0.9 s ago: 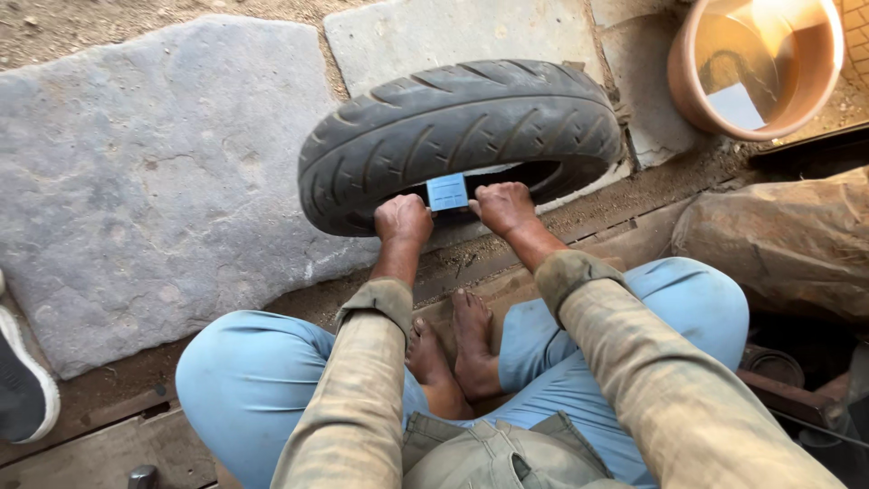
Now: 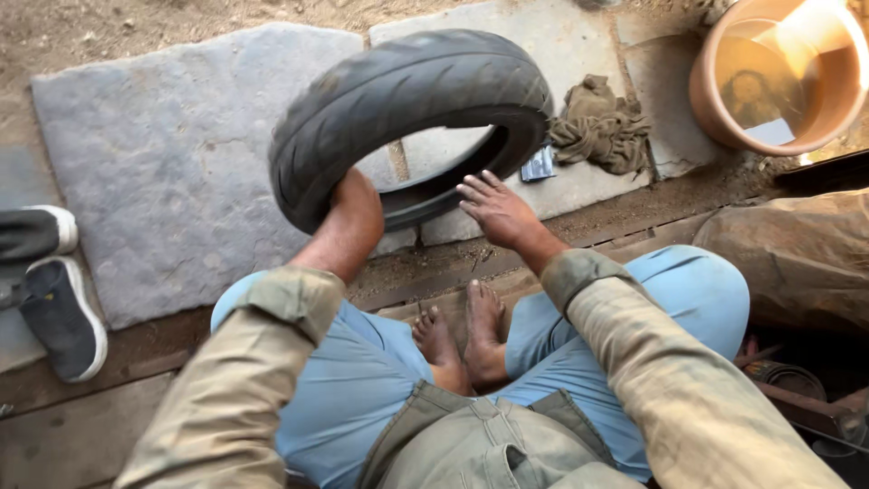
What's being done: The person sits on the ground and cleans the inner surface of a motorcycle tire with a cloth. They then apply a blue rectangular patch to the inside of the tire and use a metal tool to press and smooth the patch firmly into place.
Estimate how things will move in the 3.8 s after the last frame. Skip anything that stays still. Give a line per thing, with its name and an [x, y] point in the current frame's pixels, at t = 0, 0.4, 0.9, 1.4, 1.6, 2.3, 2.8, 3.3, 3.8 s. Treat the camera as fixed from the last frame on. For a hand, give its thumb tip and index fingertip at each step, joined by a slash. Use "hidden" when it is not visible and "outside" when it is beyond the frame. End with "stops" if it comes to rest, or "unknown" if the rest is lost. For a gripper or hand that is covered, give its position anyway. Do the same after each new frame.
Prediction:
black motorcycle tire: [411, 125] [384, 129] [400, 127] [427, 128] [431, 122] [430, 130] [453, 147] [455, 160] [453, 159]
blue rectangular tire patch: [538, 164] [538, 164] [539, 147] [574, 159] [518, 203] [432, 173] hidden hidden hidden
left hand: [367, 180]/[371, 174] [366, 180]/[365, 175] [394, 191]/[389, 185] [431, 185]/[423, 175] [437, 182]/[428, 170] [420, 185]/[410, 192] [410, 188]/[403, 171] [426, 188]/[422, 170] [421, 183]/[423, 186]
right hand: [483, 216]/[463, 202] [513, 193]/[510, 193] [538, 170]/[534, 166] [557, 166]/[561, 166] [527, 187]/[528, 182] [449, 162]/[444, 162] [444, 182]/[453, 158] [459, 199]/[466, 174] [457, 178]/[464, 164]

